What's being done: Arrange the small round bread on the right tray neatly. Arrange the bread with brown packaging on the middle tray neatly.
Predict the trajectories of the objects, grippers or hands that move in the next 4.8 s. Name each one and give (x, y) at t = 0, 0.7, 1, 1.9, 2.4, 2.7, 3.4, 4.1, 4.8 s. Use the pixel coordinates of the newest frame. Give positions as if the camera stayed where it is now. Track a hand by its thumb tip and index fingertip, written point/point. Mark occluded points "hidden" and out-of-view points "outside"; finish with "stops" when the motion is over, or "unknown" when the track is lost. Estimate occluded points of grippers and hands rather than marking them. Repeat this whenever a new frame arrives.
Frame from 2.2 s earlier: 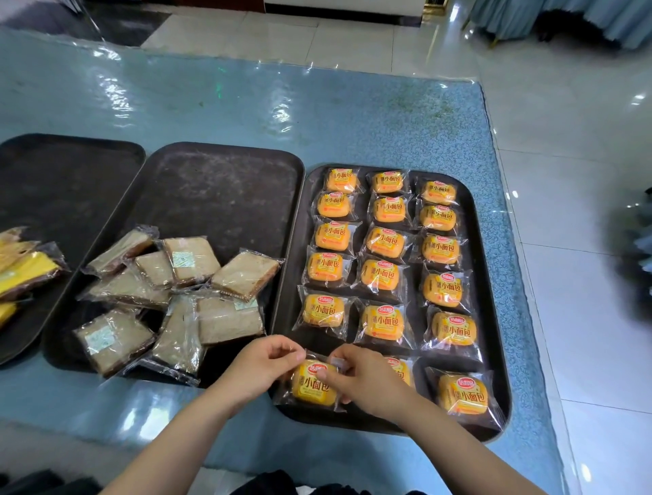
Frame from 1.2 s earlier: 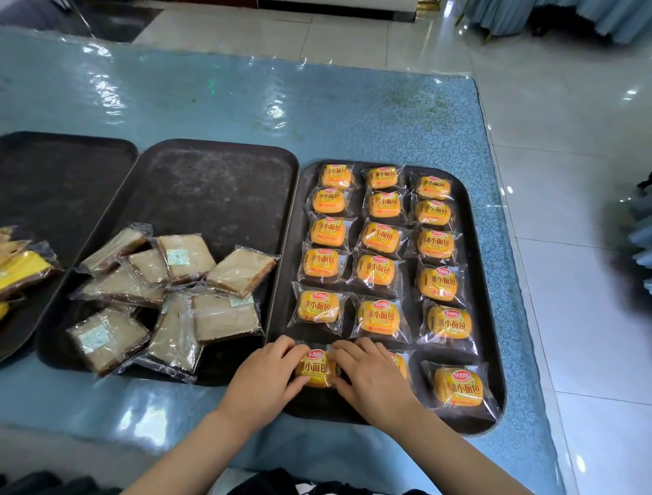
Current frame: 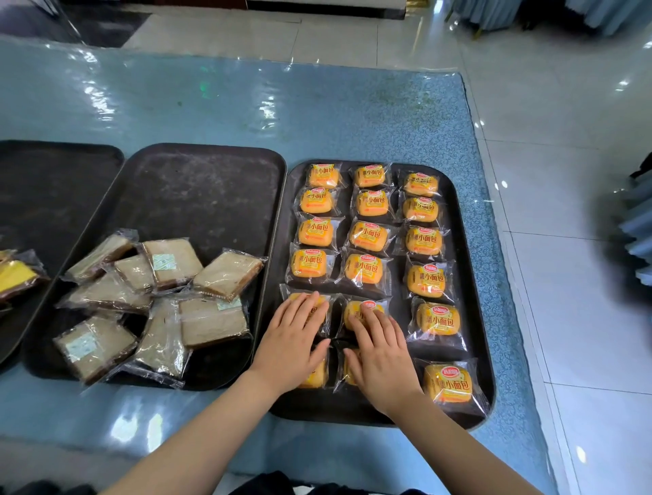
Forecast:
wrapped brown bread slice: (228, 274) (228, 274) (228, 274) (171, 243) (127, 233) (141, 194) (162, 163) stops
wrapped brown bread slice: (171, 261) (171, 261) (171, 261) (171, 261) (171, 261) (171, 261) (171, 261) (169, 255) (174, 230)
left hand: (327, 338)/(323, 302) (285, 316)/(295, 295) (185, 297)/(202, 290) (69, 271)/(89, 257) (95, 240)/(103, 211) (121, 201)/(124, 184) (144, 178)/(140, 159) (113, 232)/(128, 215) (149, 229)/(157, 196)
right hand: (349, 348)/(354, 322) (335, 321)/(335, 295) (256, 302)/(255, 287) (185, 252)/(188, 234) (152, 220)/(170, 235) (139, 201)/(162, 190) (171, 173)/(181, 157) (153, 260)/(180, 239) (190, 232)/(187, 231)

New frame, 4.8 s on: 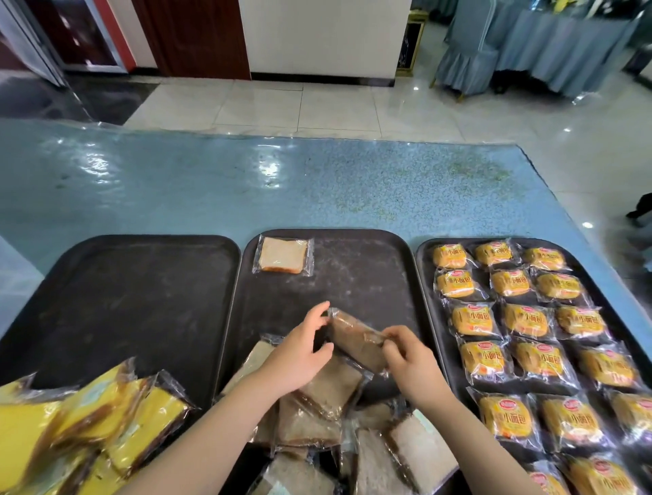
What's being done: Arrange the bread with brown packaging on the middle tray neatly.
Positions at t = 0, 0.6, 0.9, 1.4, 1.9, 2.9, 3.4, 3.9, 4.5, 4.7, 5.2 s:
wrapped brown bread slice: (358, 340) (362, 273) (364, 250) stops
wrapped brown bread slice: (423, 451) (423, 451) (423, 451) (423, 451) (423, 451) (434, 430) (349, 342) (284, 297) stops
left hand: (333, 342)/(332, 302) (336, 274)/(333, 264) (350, 265)/(347, 244) (348, 274)/(341, 248) (356, 339)/(366, 319) (411, 446)/(416, 419) (317, 330)/(311, 322) (266, 293)/(260, 284) (271, 316)/(263, 289) (281, 341)/(284, 316) (324, 421)/(334, 386)
right hand: (386, 343)/(381, 341) (382, 274)/(381, 269) (375, 264)/(381, 246) (385, 273)/(393, 251) (413, 381)/(413, 348) (461, 457)/(458, 428) (382, 368)/(385, 346) (303, 308)/(305, 287) (324, 325)/(329, 296) (353, 366)/(348, 337) (353, 400)/(356, 373)

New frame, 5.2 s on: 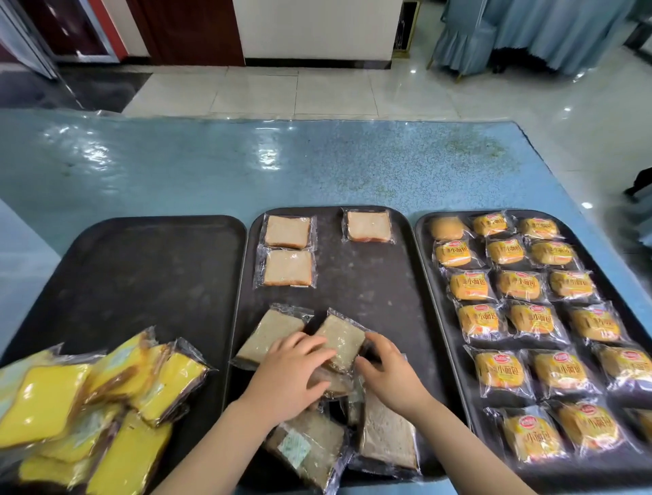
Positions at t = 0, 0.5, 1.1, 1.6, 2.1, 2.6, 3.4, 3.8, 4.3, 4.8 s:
wrapped brown bread slice: (339, 342) (333, 339) (363, 301) (372, 260) stops
wrapped brown bread slice: (388, 432) (388, 432) (388, 432) (388, 432) (388, 432) (388, 432) (398, 404) (395, 339) (387, 319) (384, 302)
wrapped brown bread slice: (331, 383) (331, 383) (331, 383) (331, 383) (331, 383) (331, 383) (317, 396) (315, 412) (309, 417) (309, 417)
left hand: (332, 374)/(340, 345) (312, 365)/(322, 350) (340, 310)/(328, 278) (363, 275)/(353, 248) (357, 280)/(355, 253) (336, 333)/(347, 321) (330, 402)/(340, 369) (346, 381)/(349, 351) (363, 339)/(372, 316) (370, 325)/(379, 305)
right hand: (358, 357)/(360, 335) (363, 339)/(359, 341) (391, 315)/(392, 315) (398, 269)/(398, 264) (396, 281)/(410, 261) (402, 359)/(406, 333) (407, 387)/(418, 380) (423, 348)/(430, 337) (414, 330)/(415, 315) (415, 317)/(411, 296)

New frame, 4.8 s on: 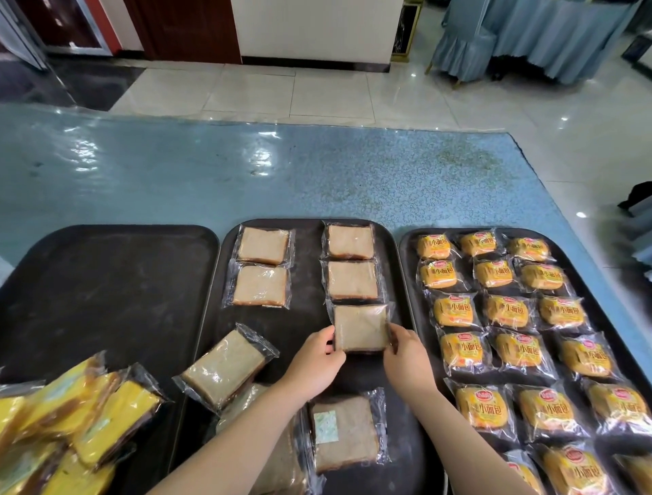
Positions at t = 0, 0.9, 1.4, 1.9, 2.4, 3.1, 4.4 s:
wrapped brown bread slice: (225, 367) (234, 361) (235, 358) (257, 339) (254, 330) stops
wrapped brown bread slice: (345, 431) (345, 431) (345, 431) (345, 431) (345, 431) (344, 421) (359, 413)
left hand: (341, 357)/(353, 332) (211, 396)/(207, 365) (216, 409)/(202, 370) (230, 367)/(230, 332) (241, 361)/(232, 324) (289, 404)/(299, 372) (343, 407)/(334, 393)
right hand: (392, 346)/(390, 321) (288, 364)/(288, 333) (265, 369)/(263, 356) (267, 383)/(271, 368) (266, 370)/(274, 337) (370, 435)/(373, 397) (394, 430)/(398, 431)

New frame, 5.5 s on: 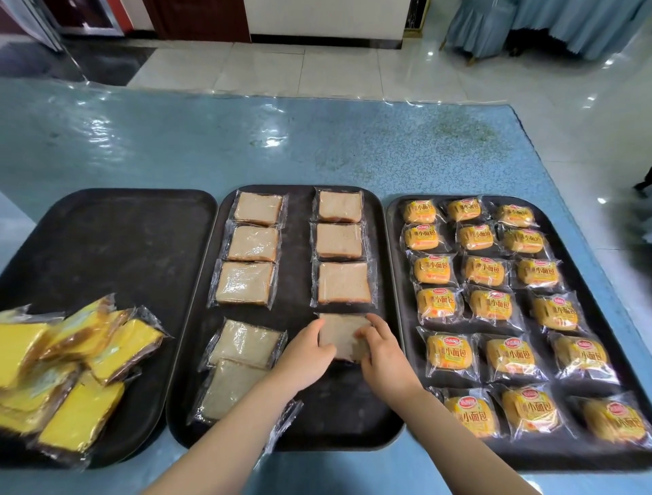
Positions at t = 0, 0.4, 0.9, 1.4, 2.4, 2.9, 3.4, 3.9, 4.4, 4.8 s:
wrapped brown bread slice: (232, 391) (232, 391) (232, 391) (235, 397) (348, 404) (351, 400) (342, 400) stops
wrapped brown bread slice: (246, 344) (246, 344) (246, 344) (246, 344) (246, 344) (246, 344) (246, 344) (246, 344) (233, 330) (231, 333)
left hand: (331, 343)/(323, 312) (332, 342)/(322, 310) (261, 343)/(273, 325) (205, 378)/(205, 362) (334, 417)/(325, 375) (338, 426)/(327, 379) (266, 380)/(269, 349) (212, 363)/(212, 334) (206, 357)/(198, 321) (200, 370)/(207, 341)
right hand: (368, 350)/(356, 333) (367, 349)/(358, 323) (333, 376)/(320, 356) (264, 405)/(284, 401) (364, 409)/(382, 411) (371, 403)/(387, 388) (346, 393)/(342, 375) (255, 366)/(265, 340) (243, 367)/(253, 325) (266, 386)/(270, 351)

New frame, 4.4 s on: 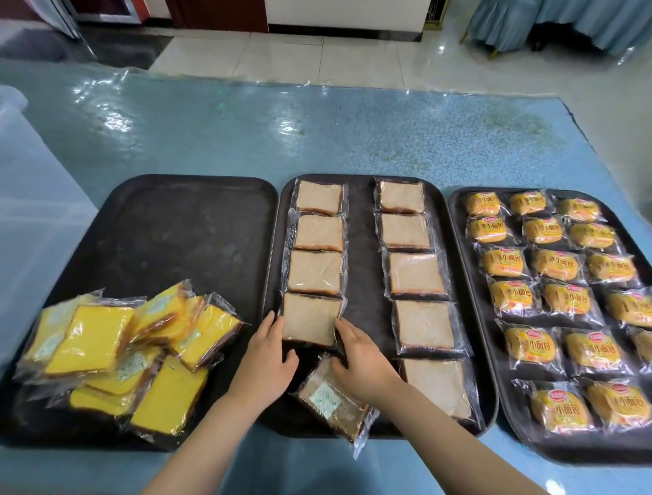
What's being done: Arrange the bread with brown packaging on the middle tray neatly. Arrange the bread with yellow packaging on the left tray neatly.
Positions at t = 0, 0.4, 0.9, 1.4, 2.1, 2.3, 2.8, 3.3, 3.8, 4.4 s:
wrapped brown bread slice: (337, 400) (337, 400) (339, 398) (330, 375) (309, 383) (310, 381) (321, 387) stops
left hand: (293, 345)/(280, 308) (291, 358)/(293, 328) (318, 389)/(317, 368) (297, 382)/(301, 364) (291, 394)/(290, 365) (300, 412)/(304, 376) (330, 372)/(323, 334) (344, 351)/(326, 316) (253, 327)/(258, 299) (84, 303)/(102, 282)
right hand: (332, 355)/(335, 314) (359, 375)/(356, 340) (346, 408)/(360, 359) (362, 353)/(355, 368) (329, 415)/(328, 388) (334, 419)/(328, 389) (417, 366)/(412, 336) (415, 360)/(416, 329) (313, 343)/(312, 317) (105, 334)/(117, 332)

